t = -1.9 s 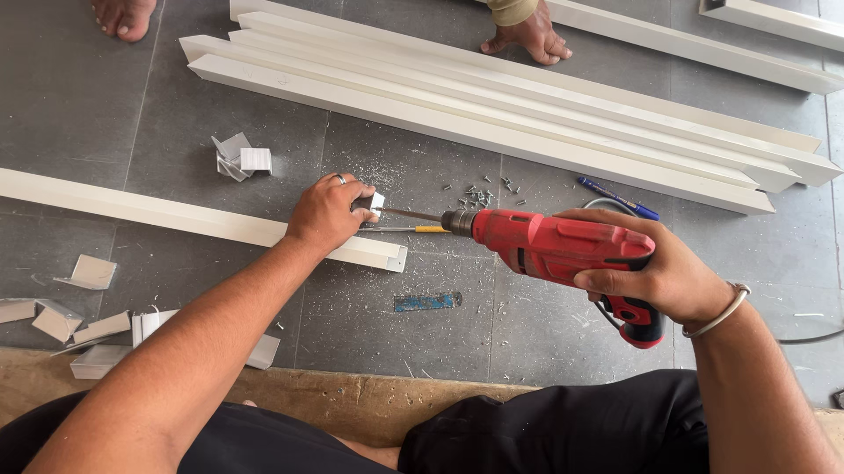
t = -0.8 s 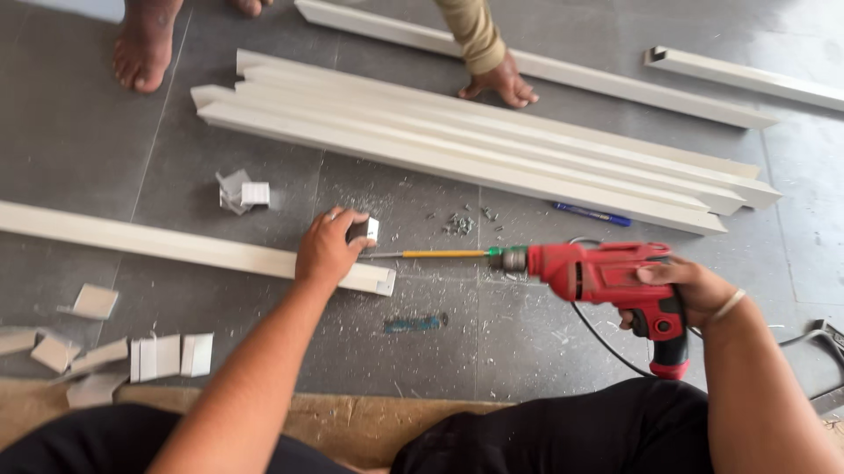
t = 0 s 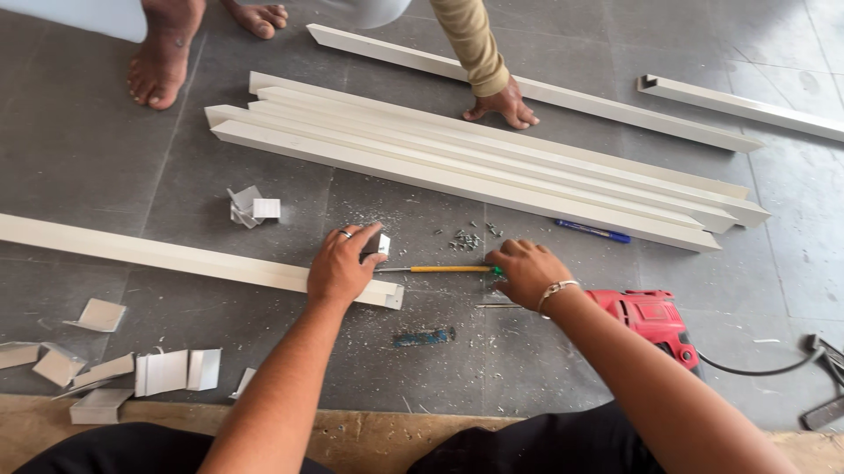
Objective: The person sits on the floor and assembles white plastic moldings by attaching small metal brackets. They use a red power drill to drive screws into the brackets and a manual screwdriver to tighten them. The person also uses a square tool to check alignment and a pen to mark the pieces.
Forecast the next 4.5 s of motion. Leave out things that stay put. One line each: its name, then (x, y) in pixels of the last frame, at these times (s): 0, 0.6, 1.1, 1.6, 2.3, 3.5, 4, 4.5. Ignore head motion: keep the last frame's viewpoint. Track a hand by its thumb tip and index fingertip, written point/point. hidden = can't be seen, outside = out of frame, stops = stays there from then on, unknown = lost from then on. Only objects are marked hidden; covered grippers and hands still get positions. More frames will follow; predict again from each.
green-handled yellow screwdriver: (459, 269) (476, 259) (471, 260) (474, 264) (467, 260) (479, 261) (483, 254) (480, 264)
right hand: (494, 284)/(490, 259) (538, 281)/(541, 267) (533, 280)/(536, 267) (532, 281)/(533, 271) (544, 291)/(507, 259) (531, 281)/(528, 267) (534, 273)/(538, 256) (523, 288)/(528, 271)

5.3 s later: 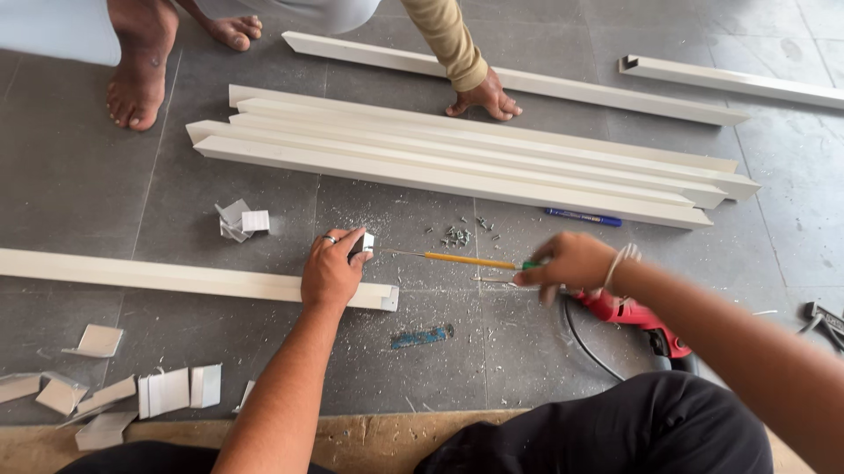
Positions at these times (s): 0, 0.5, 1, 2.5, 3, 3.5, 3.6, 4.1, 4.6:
green-handled yellow screwdriver: (472, 261) (465, 261) (466, 253) (493, 254) stops
small metal angle bracket: (364, 244) (362, 243) (362, 243) (409, 273) (421, 280) (424, 280) (427, 288) (445, 289) (453, 294)
long white molding: (187, 279) (187, 279) (187, 279) (187, 279) (187, 279) (187, 279) (187, 279) (187, 279) (170, 280)
left hand: (370, 255)/(362, 229) (368, 256)/(361, 230) (368, 255)/(361, 230) (422, 289)/(402, 260) (435, 293)/(423, 291) (436, 290)/(423, 287) (429, 293)/(426, 292) (422, 296)/(430, 273) (385, 307)/(385, 257)
right hand: (525, 274)/(530, 276) (518, 277)/(521, 273) (526, 265)/(517, 242) (444, 279)/(443, 270) (437, 286)/(437, 288) (441, 281)/(443, 282) (436, 286)/(437, 290) (456, 272)/(452, 278) (457, 292)/(452, 286)

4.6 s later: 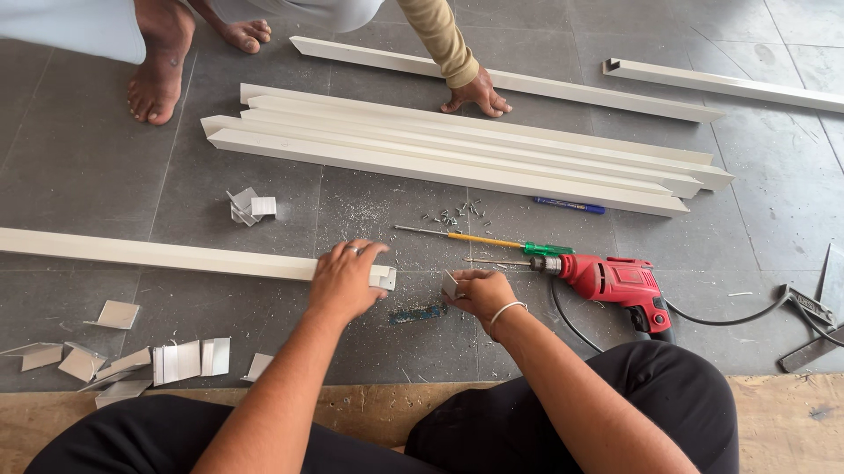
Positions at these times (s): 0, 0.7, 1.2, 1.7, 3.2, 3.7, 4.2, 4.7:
small metal angle bracket: (450, 284) (461, 293) (461, 271) (456, 282) (442, 294) (443, 298) (444, 296) hidden
long white molding: (185, 258) (199, 265) (215, 270) (222, 273) (226, 297) stops
left hand: (384, 296)/(385, 248) (399, 298)/(390, 267) (429, 298)/(419, 269) (432, 308)/(440, 273) (421, 314)/(414, 282) (423, 316)/(417, 284) stops
right hand: (453, 283)/(448, 278) (464, 286)/(461, 279) (459, 276)/(469, 276) (449, 287)/(459, 279) (433, 310)/(430, 285) (433, 315)/(429, 287) (448, 307)/(440, 285) (478, 245)/(476, 244)

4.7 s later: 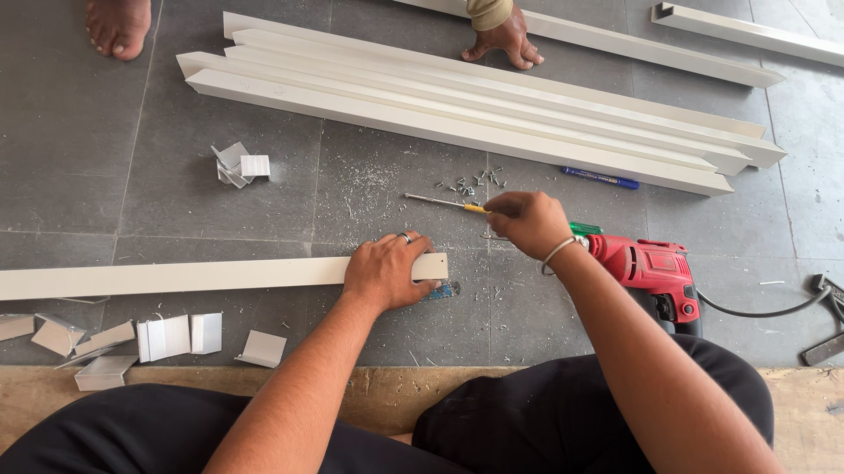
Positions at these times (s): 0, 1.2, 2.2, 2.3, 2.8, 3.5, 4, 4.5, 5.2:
red power drill: (644, 266) (644, 266) (674, 207) (683, 193) (676, 199) (609, 197) (538, 234) (490, 239) (480, 251)
left hand: (434, 289)/(425, 251) (432, 286)/(424, 251) (431, 281)/(421, 250) (431, 281)/(422, 250) (436, 282)/(427, 248) (438, 282)/(436, 245) (442, 280)/(434, 244) (445, 275)/(436, 241) (445, 273)/(435, 241)
right hand: (491, 215)/(488, 213) (498, 239)/(496, 218) (724, 186)/(654, 215) (742, 191)/(664, 194) (724, 216)/(724, 190) (645, 225)/(645, 165) (592, 269)/(549, 186) (540, 279)/(501, 208) (543, 275)/(490, 204)

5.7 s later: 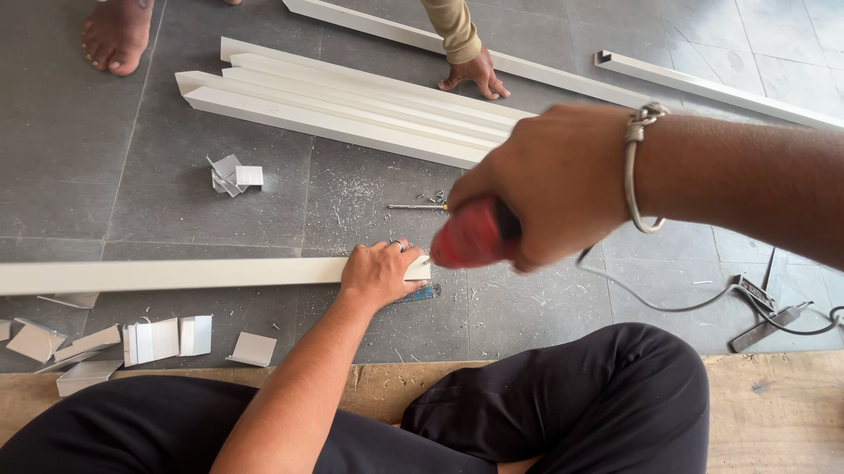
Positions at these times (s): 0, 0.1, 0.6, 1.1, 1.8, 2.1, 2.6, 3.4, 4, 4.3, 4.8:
red power drill: (473, 234) (467, 236) (519, 222) (642, 251) (615, 280) stops
green-handled yellow screwdriver: (443, 207) (443, 207) (443, 207) (443, 207) (480, 206) (498, 189) (483, 150) (410, 171) (435, 183) (403, 169) (394, 171)
small metal angle bracket: hidden hidden hidden (419, 266) (409, 273) (414, 271) (404, 286) (401, 295) (397, 294) (410, 295) (418, 293)
long white molding: (202, 274) (203, 270) (204, 270) (191, 258) (184, 254) (177, 253) (142, 259) (146, 263) (147, 261) (156, 259) (155, 253)
left hand: (423, 286)/(415, 254) (424, 288)/(415, 258) (422, 286)/(416, 252) (414, 271)/(402, 256) (406, 281)/(389, 256) (397, 293)/(387, 256) (383, 308)/(379, 270) (376, 312)/(366, 284) (369, 312)/(361, 281) (377, 309)/(370, 285) (383, 307)/(388, 275)
right hand: (527, 262)/(465, 215) (524, 261)/(479, 220) (557, 256)/(507, 197) (647, 239)/(641, 264) (508, 226)/(509, 199) (537, 196)/(533, 188) (543, 79)/(509, 78) (423, 125)/(408, 128) (444, 147)/(442, 146) (412, 144)/(412, 136) (407, 144)/(417, 140)

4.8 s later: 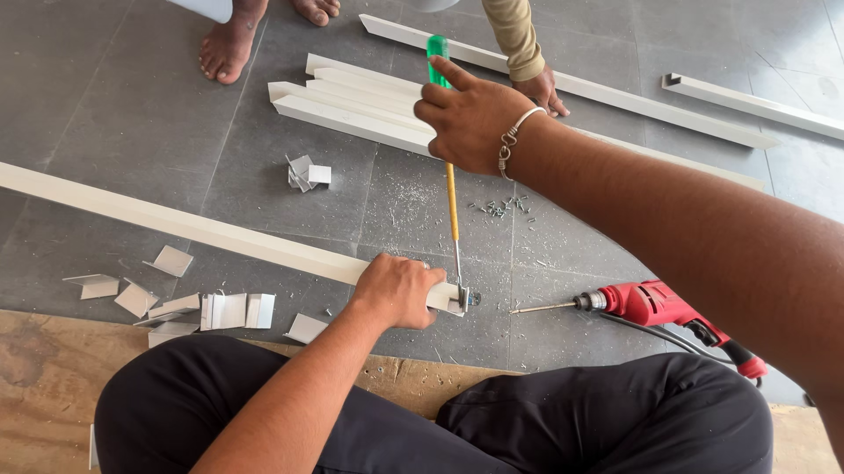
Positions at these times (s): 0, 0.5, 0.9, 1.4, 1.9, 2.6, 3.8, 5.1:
green-handled yellow screwdriver: (450, 178) (507, 208) (533, 209) (522, 216) (531, 212) (529, 187) (598, 250) (461, 285)
small metal angle bracket: (460, 300) (451, 314) (448, 305) (438, 305) (440, 301) (452, 302) (450, 280) (433, 248)
long white molding: (232, 237) (230, 216) (235, 221) (228, 200) (219, 193) (227, 197) (239, 224) (235, 240)
left hand: (425, 310)/(433, 279) (408, 317)/(418, 298) (414, 310)/(433, 280) (398, 307)/(421, 285) (394, 302)/(413, 285) (408, 305)/(427, 286) (408, 286)/(420, 275) (413, 265)/(411, 235)
right hand: (464, 154)/(473, 151) (516, 187)/(519, 180) (493, 257)/(484, 255) (457, 334)/(468, 281) (449, 320)/(481, 273) (471, 317)/(502, 264) (585, 157)/(575, 190) (456, 307)/(442, 307)

